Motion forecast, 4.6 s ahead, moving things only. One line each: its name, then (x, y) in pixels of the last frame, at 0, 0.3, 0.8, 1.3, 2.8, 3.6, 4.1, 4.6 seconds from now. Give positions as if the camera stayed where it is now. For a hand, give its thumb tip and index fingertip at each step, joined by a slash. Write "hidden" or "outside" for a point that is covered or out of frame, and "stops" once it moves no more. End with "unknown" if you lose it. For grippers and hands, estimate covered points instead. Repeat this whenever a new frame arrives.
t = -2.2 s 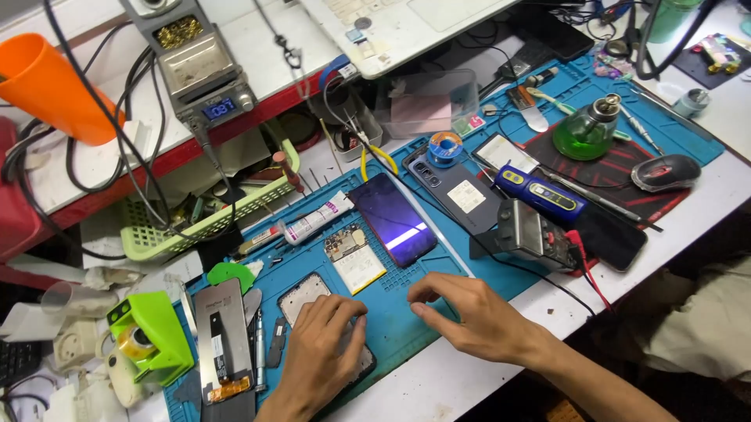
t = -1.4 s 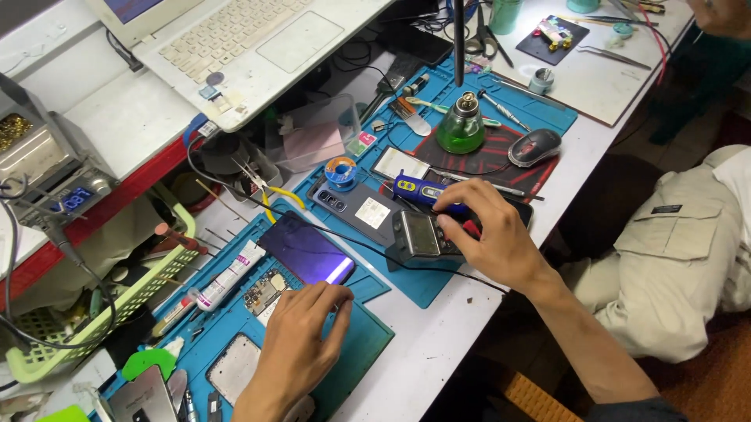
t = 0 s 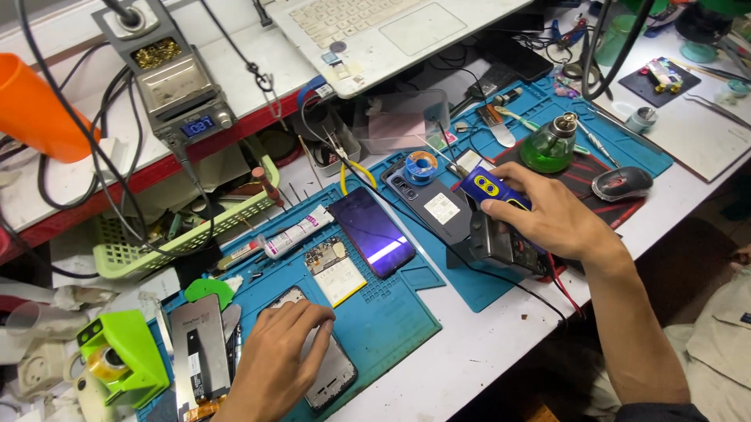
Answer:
blue electric glue remover tool: (502, 199) (506, 209) (440, 252) (309, 367) (238, 389) outside (229, 420) (234, 421)
gray phone frame with black rim: (309, 349) (307, 349) (305, 346) (305, 346) (300, 339) (310, 293) (306, 294) (306, 298)
left hand: (331, 327)/(333, 322) (331, 333)/(334, 328) (311, 351)/(316, 343) (304, 375)/(293, 354) (242, 388)/(261, 360) (238, 417)/(255, 389) (249, 412)/(260, 374) (252, 415)/(250, 372)
right hand: (484, 203)/(485, 179) (485, 195)/(471, 179) (415, 255)/(408, 227) (293, 348)/(294, 319) (309, 336)/(309, 315) (304, 304)/(291, 279) (306, 299)/(287, 286) (303, 310)/(291, 282)

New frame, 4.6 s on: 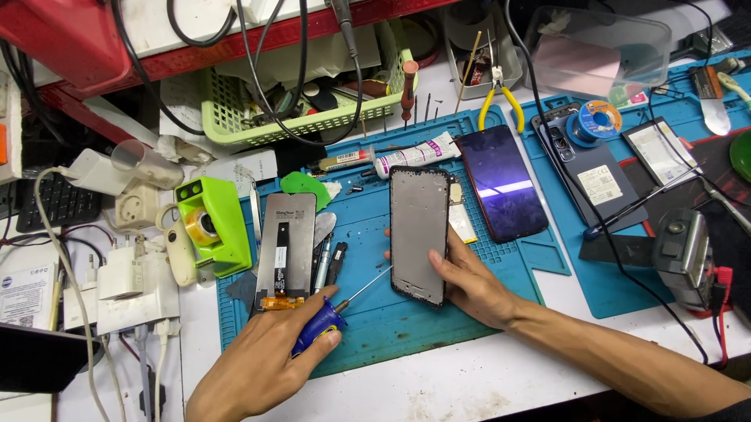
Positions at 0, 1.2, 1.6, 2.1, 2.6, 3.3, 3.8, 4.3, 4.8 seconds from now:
blue electric glue remover tool: (317, 328) (310, 317) (308, 314) (303, 312) (299, 309) (287, 304) (262, 284) (306, 309) (307, 306)
gray phone frame with black rim: (419, 234) (406, 245) (405, 247) (405, 247) (404, 247) (404, 249) (410, 260) (425, 264) (426, 270)
left hand: (340, 333)/(337, 286) (331, 318)/(327, 268) (329, 317)/(324, 264) (324, 314)/(318, 262) (320, 309)/(315, 258) (308, 303)/(299, 249) (279, 286)/(269, 243) (322, 312)/(311, 294) (325, 309)/(315, 294)
right hand: (429, 251)/(407, 212) (433, 305)/(399, 223) (431, 304)/(397, 231) (433, 304)/(398, 234) (438, 305)/(397, 236) (444, 306)/(395, 236) (434, 284)/(388, 250) (448, 236)/(385, 257) (445, 246)/(386, 268)

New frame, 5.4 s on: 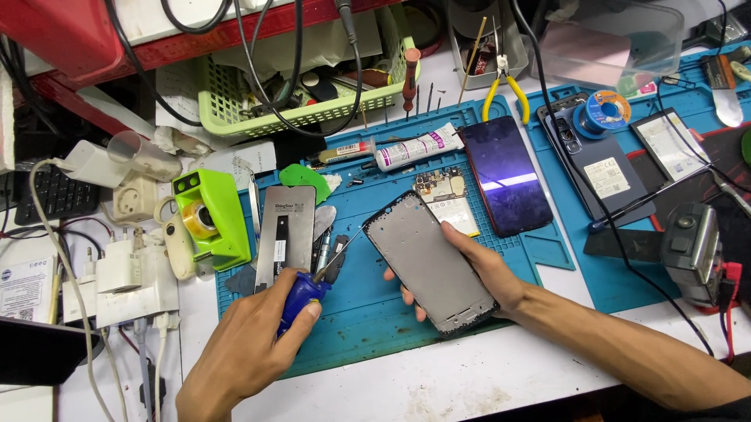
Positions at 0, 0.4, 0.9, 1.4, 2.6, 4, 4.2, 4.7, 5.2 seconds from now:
blue electric glue remover tool: (300, 302) (292, 313) (276, 329) (289, 325) (294, 324) (303, 317) stops
gray phone frame with black rim: (429, 263) (438, 259) (436, 273) (438, 274) (437, 275) (434, 285) stops
left hand: (317, 304)/(308, 284) (312, 316)/(301, 298) (295, 334)/(283, 295) (311, 324)/(303, 308) (315, 325)/(308, 302) (322, 321)/(317, 295) (322, 321)/(316, 293) (321, 323)/(317, 292) (323, 322)/(317, 298)
right hand: (443, 222)/(384, 244) (439, 222)/(393, 253) (433, 236)/(389, 270) (432, 237)/(390, 273) (430, 238)/(388, 274) (425, 253)/(391, 289) (425, 255)/(395, 294) (425, 255)/(401, 303) (425, 255)/(396, 295)

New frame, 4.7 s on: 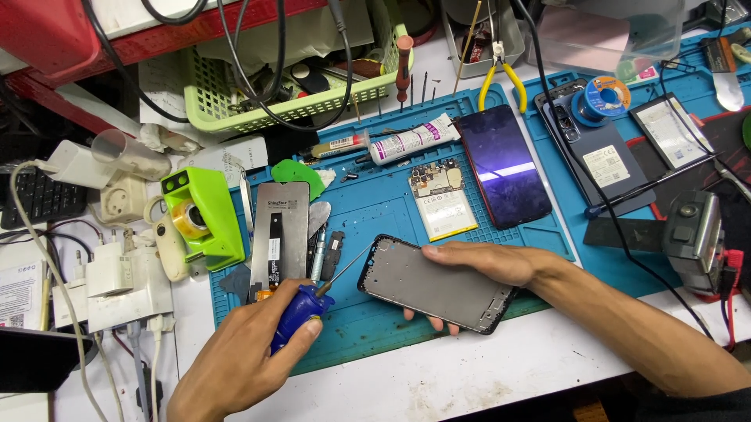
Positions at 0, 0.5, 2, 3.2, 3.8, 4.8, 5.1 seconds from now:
blue electric glue remover tool: (298, 316) (299, 316) (318, 301) (320, 301) (316, 304) (309, 297) (328, 269)
gray phone frame with black rim: (437, 284) (436, 284) (438, 278) (438, 280) (436, 282) (427, 262) (417, 253)
left hand: (318, 322)/(313, 290) (320, 321)/(314, 296) (337, 307)/(331, 276) (340, 308)/(332, 277) (336, 311)/(329, 278) (330, 303)/(324, 276) (363, 285)/(336, 252)
right hand: (423, 251)/(399, 299) (423, 250)/(394, 291) (427, 239)/(389, 285) (427, 242)/(390, 284) (427, 246)/(390, 286) (436, 223)/(381, 258) (435, 197)/(372, 236)

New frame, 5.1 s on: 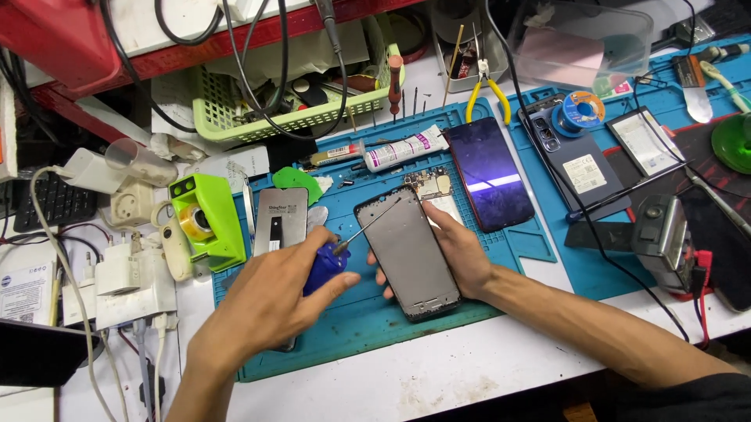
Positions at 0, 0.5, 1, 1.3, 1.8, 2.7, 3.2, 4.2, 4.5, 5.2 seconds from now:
blue electric glue remover tool: (324, 267) (345, 306) (339, 302) (311, 288) (300, 285) (297, 279) (291, 278) (293, 280) (290, 278) (282, 273)
gray phone frame with black rim: (407, 253) (422, 225) (426, 209) (430, 196) stops
left hand: (356, 281)/(332, 252) (373, 322)/(349, 311) (368, 317)/(349, 305) (342, 303)/(332, 286) (325, 291)/(316, 286) (324, 284)/(312, 287) (319, 282)/(308, 285) (322, 285)/(310, 289) (319, 282)/(306, 285) (312, 276)/(298, 278)
right hand: (423, 201)/(365, 237) (460, 178)/(382, 195) (414, 218)/(407, 167) (440, 186)/(407, 164) (408, 229)/(404, 199) stops

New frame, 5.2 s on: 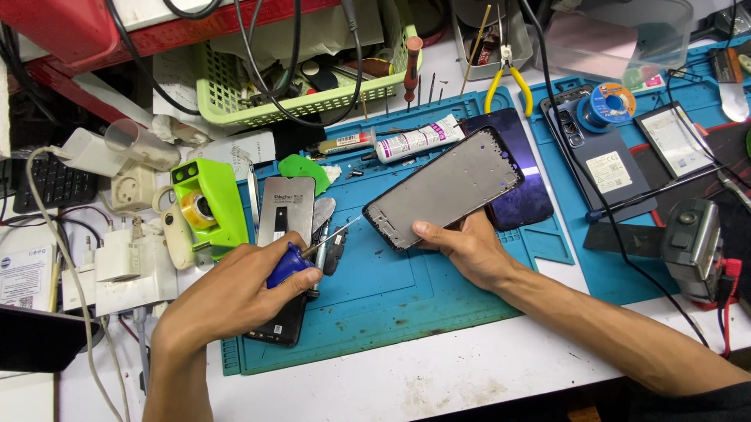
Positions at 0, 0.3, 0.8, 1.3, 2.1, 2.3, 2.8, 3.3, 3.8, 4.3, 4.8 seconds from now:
blue electric glue remover tool: (287, 266) (286, 266) (296, 259) (292, 264) (294, 261) (295, 262) (301, 263) (301, 258) (300, 260) (303, 260) (308, 259)
gray phone frame with black rim: (442, 189) (441, 188) (442, 186) (434, 193) (438, 188) (437, 188) (427, 198) (437, 187) (437, 186) (435, 188) (429, 195)
left hand: (318, 271)/(303, 271) (316, 268)/(303, 268) (326, 263)/(311, 258) (322, 271)/(311, 264) (326, 267)/(310, 261) (328, 268)/(311, 263) (332, 269)/(317, 263) (331, 263)/(312, 259) (331, 265)/(314, 248) (333, 265)/(318, 254) (336, 265)/(321, 243)
right hand: (417, 226)/(415, 193) (416, 225)/(414, 196) (415, 221)/(415, 197) (413, 234)/(407, 204) (418, 226)/(412, 193) (417, 228)/(412, 194) (411, 241)/(403, 207) (419, 226)/(413, 194) (419, 224)/(415, 190) (417, 228)/(410, 196) (413, 237)/(409, 203)

